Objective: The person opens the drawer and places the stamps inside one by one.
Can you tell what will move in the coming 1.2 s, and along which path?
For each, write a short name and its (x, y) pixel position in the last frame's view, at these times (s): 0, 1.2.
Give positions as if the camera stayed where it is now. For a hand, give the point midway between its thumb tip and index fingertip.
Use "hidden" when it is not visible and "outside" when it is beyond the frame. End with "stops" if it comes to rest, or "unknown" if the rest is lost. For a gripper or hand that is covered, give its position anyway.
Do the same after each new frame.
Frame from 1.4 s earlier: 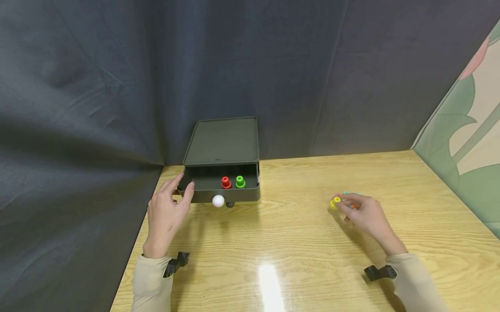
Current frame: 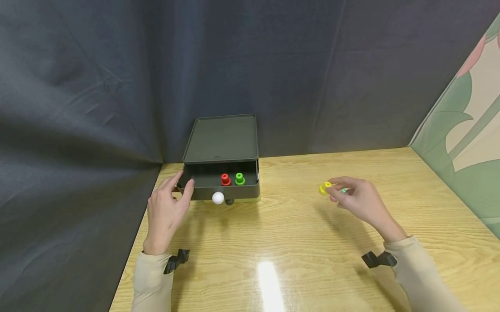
yellow stamp: (325, 188) (301, 175)
right hand: (333, 185) (309, 176)

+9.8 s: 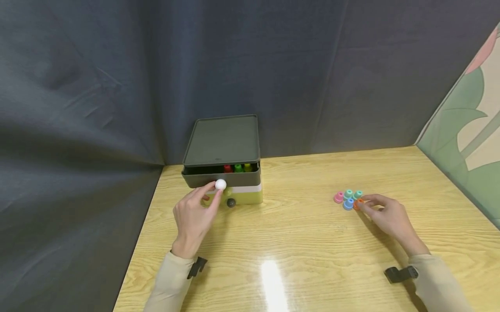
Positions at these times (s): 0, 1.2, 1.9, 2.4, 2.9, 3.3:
orange stamp: (359, 205) (359, 205) (361, 201) (357, 199) (352, 196) (346, 193)
left hand: (224, 187) (226, 182) (234, 192) (233, 193) (232, 194) (232, 198)
right hand: (364, 202) (366, 203) (370, 200) (365, 198) (359, 196) (353, 193)

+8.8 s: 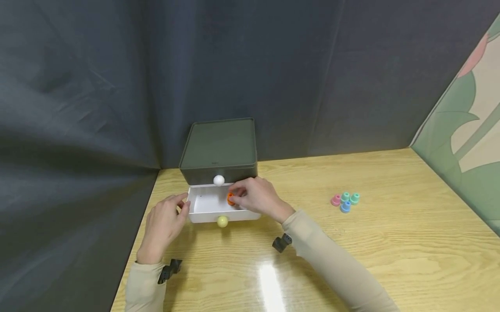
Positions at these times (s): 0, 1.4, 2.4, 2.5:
right hand: (236, 196) (255, 190) (283, 197) (286, 197)

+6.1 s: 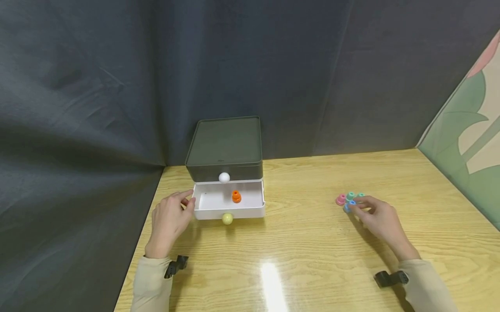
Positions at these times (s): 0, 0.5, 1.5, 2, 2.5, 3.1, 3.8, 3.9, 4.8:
blue stamp: (349, 205) (345, 202) (332, 200) (323, 198) (314, 197) (303, 196) (288, 192) (286, 191) (266, 189)
right hand: (357, 203) (353, 200) (338, 199) (329, 197) (320, 195) (311, 195) (296, 193) (294, 192) (276, 191)

